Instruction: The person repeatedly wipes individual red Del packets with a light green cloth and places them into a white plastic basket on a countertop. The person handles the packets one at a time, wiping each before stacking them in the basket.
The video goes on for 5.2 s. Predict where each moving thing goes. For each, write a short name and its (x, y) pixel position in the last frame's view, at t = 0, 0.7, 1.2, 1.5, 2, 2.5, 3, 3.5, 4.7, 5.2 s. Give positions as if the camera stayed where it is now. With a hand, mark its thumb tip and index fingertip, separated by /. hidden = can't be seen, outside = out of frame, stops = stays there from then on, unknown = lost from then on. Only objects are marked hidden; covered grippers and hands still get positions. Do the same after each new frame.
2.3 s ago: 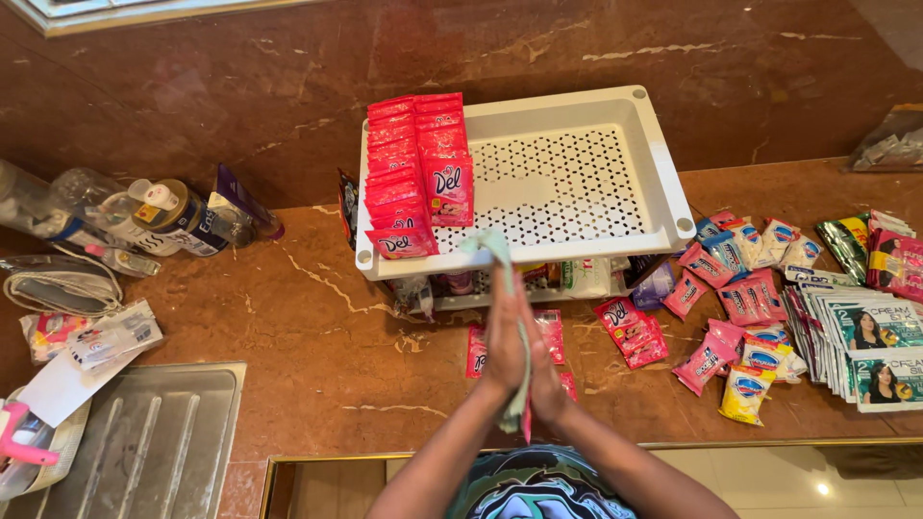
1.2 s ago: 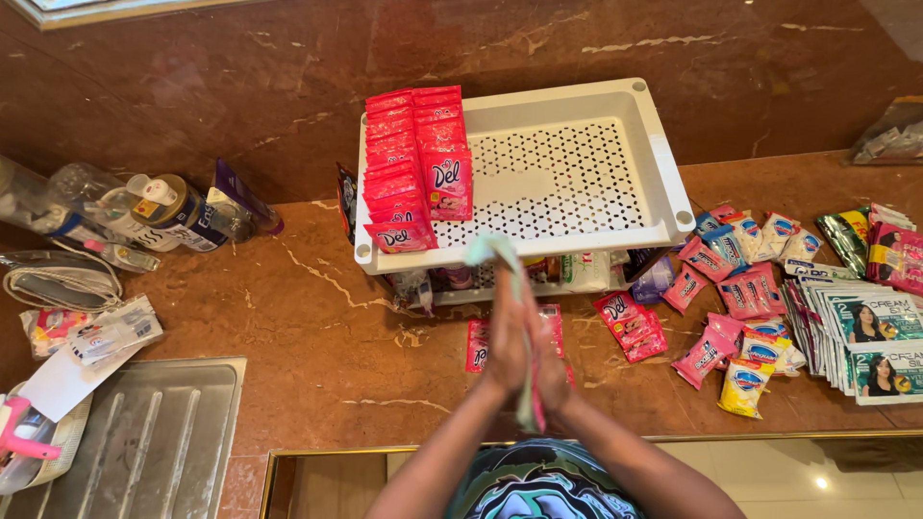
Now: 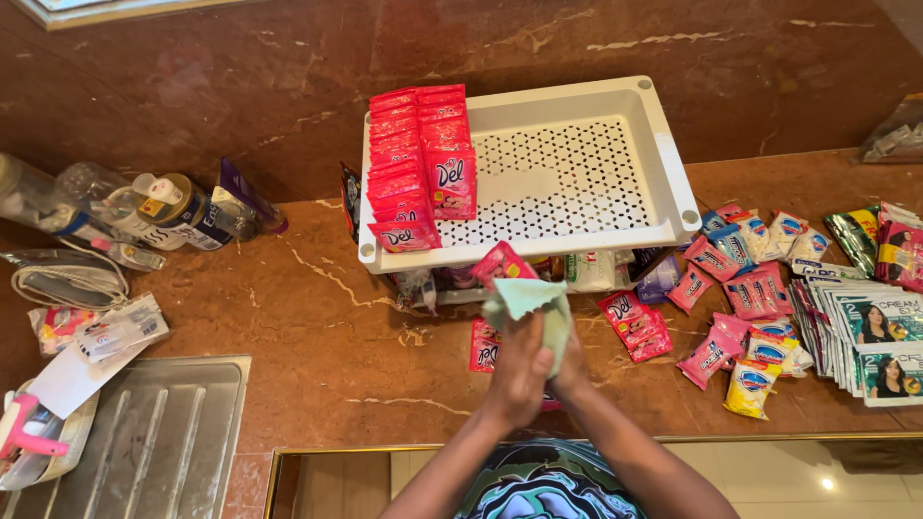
light green cloth: (534, 310) (487, 309) (505, 335) (501, 315) (478, 348) (412, 363) (382, 375) (371, 355) (406, 330) (398, 301)
red Del packet: (506, 271) (514, 338) (536, 315) (534, 316) (490, 309) (446, 173) (413, 166) (402, 171) stops
red Del packet: hidden hidden hidden hidden hidden (516, 330) (516, 330) (516, 330) (498, 333) (409, 333)
left hand: (544, 350)/(537, 298) (482, 294)/(480, 266) (507, 298)/(509, 301) (501, 305)/(500, 290) (441, 316)/(448, 303) (370, 336)/(395, 325) (339, 351)/(362, 335) (381, 344)/(363, 323) (396, 333)/(395, 296) (395, 311)/(413, 281)
right hand: (545, 313)/(532, 292) (518, 342)/(501, 319) (552, 296)/(536, 292) (548, 297)/(535, 292) (501, 323)/(505, 305) (467, 179)/(475, 159) (430, 184)/(442, 146) (413, 212)/(443, 148) (506, 338)/(504, 333) (407, 362)/(412, 303)

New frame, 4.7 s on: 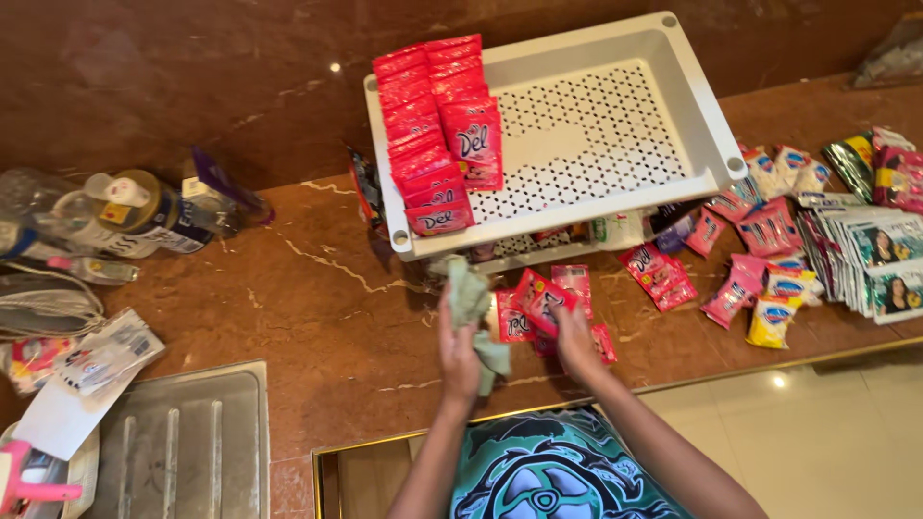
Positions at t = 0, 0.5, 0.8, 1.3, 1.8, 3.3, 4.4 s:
light green cloth: (473, 314) (466, 287) (493, 301) (490, 301) (486, 301) (476, 320) (489, 271)
red Del packet: (544, 303) (493, 319) (498, 285) (497, 307) (493, 331) (541, 282) (510, 283)
left hand: (465, 319)/(453, 280) (471, 297)/(474, 262) (490, 313)/(496, 273) (467, 292)/(496, 268) (451, 290)/(466, 248) (463, 288)/(464, 274) (495, 297)/(528, 305)
right hand: (557, 307)/(550, 302) (513, 352)/(487, 287) (526, 329)/(495, 253) (497, 341)/(494, 275) (499, 352)/(485, 283) (554, 289)/(571, 288) (532, 325)/(502, 264)

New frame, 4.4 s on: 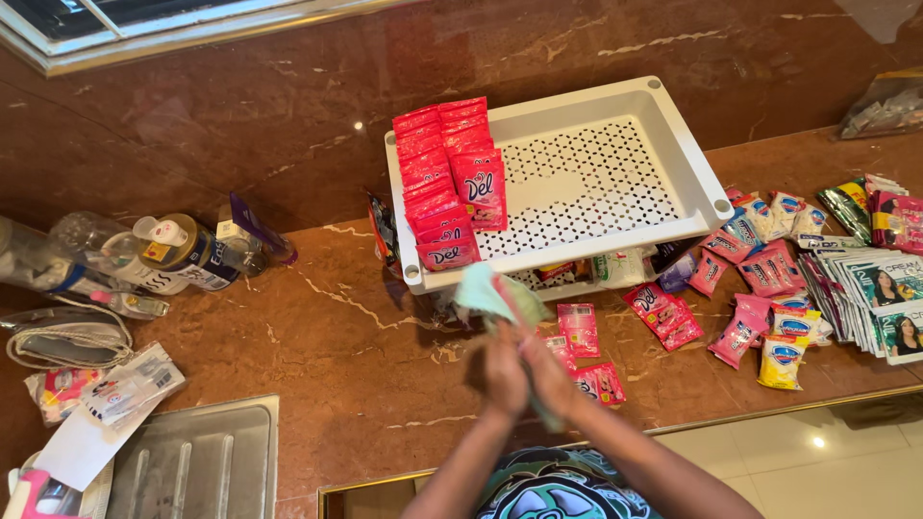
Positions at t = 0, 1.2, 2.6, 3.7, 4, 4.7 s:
light green cloth: (493, 300) (486, 309) (512, 370) (500, 312) (475, 317) (514, 330)
red Del packet: (511, 306) (501, 291) (527, 298) (520, 297) (503, 313) (526, 277)
left hand: (499, 323)/(531, 334) (488, 318)/(497, 285) (496, 312)/(503, 306) (516, 336)/(509, 297) (494, 332)/(495, 297) (538, 343)/(538, 303)
right hand: (530, 341)/(503, 289) (532, 340)/(506, 276) (529, 311)/(519, 297) (547, 328)/(520, 278) (518, 355)/(501, 291) (584, 298)/(529, 268)

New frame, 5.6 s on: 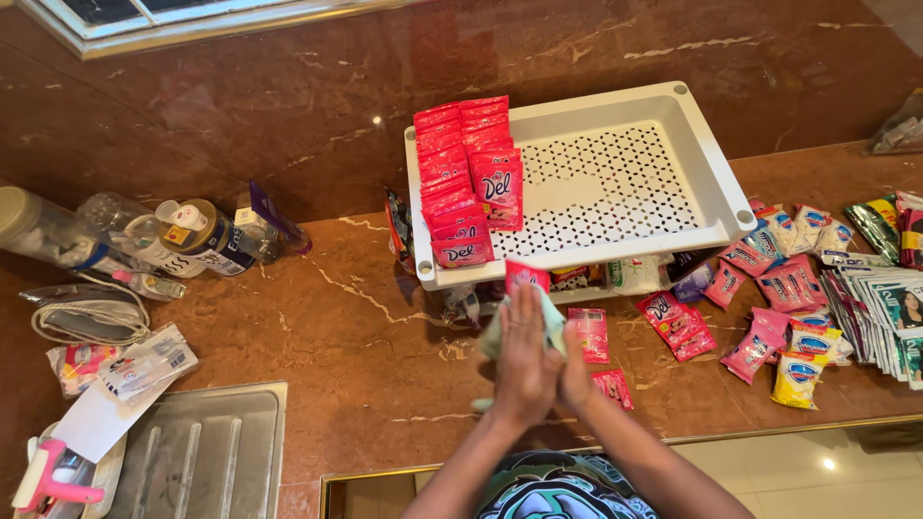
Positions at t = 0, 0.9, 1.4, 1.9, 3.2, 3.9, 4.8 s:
light green cloth: (537, 320) (535, 333) (520, 330) (499, 320) (500, 353) (453, 357) (457, 354)
red Del packet: (526, 285) (539, 286) (528, 296) (512, 306) (506, 343) (506, 193) (492, 186)
left hand: (552, 344)/(526, 288) (545, 345)/(537, 299) (529, 341)/(537, 299) (504, 329)/(511, 291) (460, 309)/(490, 303) (414, 352)/(428, 332) (426, 348)/(433, 330)
right hand: (575, 318)/(525, 295) (563, 315)/(548, 278) (553, 335)/(539, 277) (537, 358)/(509, 300) (511, 361)/(495, 339) (513, 200)/(512, 193) (494, 219)/(507, 161)

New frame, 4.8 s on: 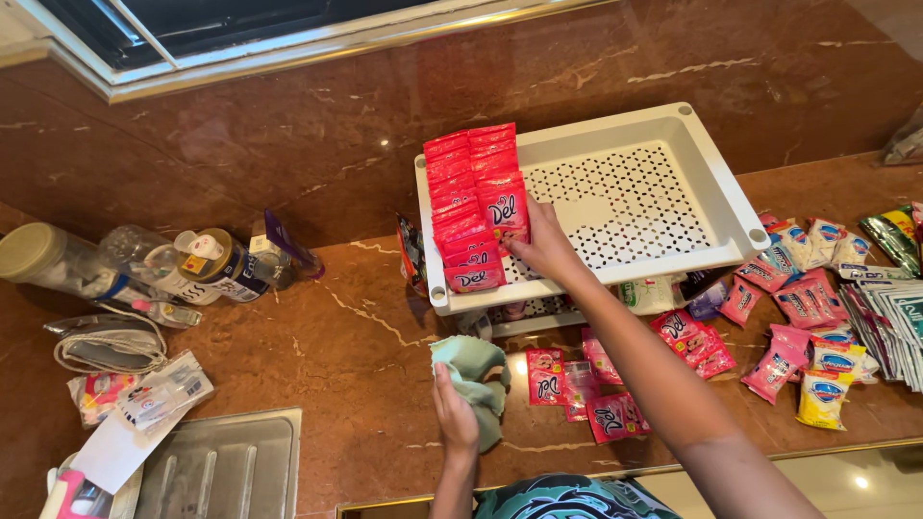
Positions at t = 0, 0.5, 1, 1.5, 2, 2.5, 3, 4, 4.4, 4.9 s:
light green cloth: (473, 381) (480, 387) (482, 385) (511, 377) (588, 372) (634, 389) (627, 369) (628, 358) (665, 332) (701, 347)
red Del packet: (503, 211) (511, 216) (515, 218) stops
red Del packet: (689, 340) (689, 340) (689, 340) (689, 340) (689, 340) (689, 340) (707, 340) (727, 328) (654, 321) (664, 301)
left hand: (442, 375)/(448, 356) (443, 382)/(449, 364) (437, 377)/(457, 354) (466, 367)/(492, 354) (607, 392)/(603, 371) (622, 385)/(626, 377) (628, 387)/(628, 373) (627, 374)/(629, 366) (673, 354)/(677, 330) (722, 386)/(698, 337)
right hand: (507, 245)/(519, 188) (506, 251)/(516, 189) (509, 250)/(543, 190) (539, 377)/(539, 347) (610, 373)/(615, 359) (702, 358)/(701, 348) (751, 358)/(768, 347) (778, 332)/(792, 332) (700, 381)/(698, 354) (783, 357)/(713, 298)

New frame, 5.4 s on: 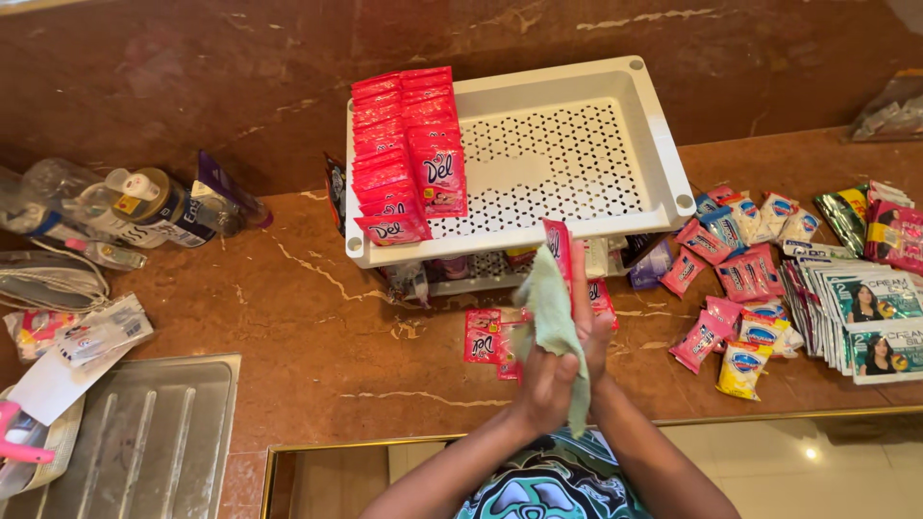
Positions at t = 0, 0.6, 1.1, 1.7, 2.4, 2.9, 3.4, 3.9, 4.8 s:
light green cloth: (552, 317) (552, 325) (528, 312) (540, 314) (557, 325) (517, 294) (496, 273) (532, 297) (505, 282)
red Del packet: (558, 255) (559, 251) (551, 252) (553, 258) (549, 244) (533, 275) (521, 332) (538, 260) (513, 257)
left hand: (565, 357)/(557, 284) (574, 369)/(577, 309) (559, 353)/(562, 296) (558, 342)/(557, 286) (573, 377)/(582, 305) (533, 318)/(528, 282) (480, 273)/(497, 271) (556, 329)/(547, 261) (513, 289)/(525, 283)
right hand: (618, 315)/(570, 241) (619, 307)/(571, 238) (602, 315)/(549, 271) (602, 311)/(559, 250) (611, 296)/(560, 253) (588, 319)/(534, 275) (554, 337)/(507, 294) (591, 306)/(543, 261) (572, 317)/(513, 287)

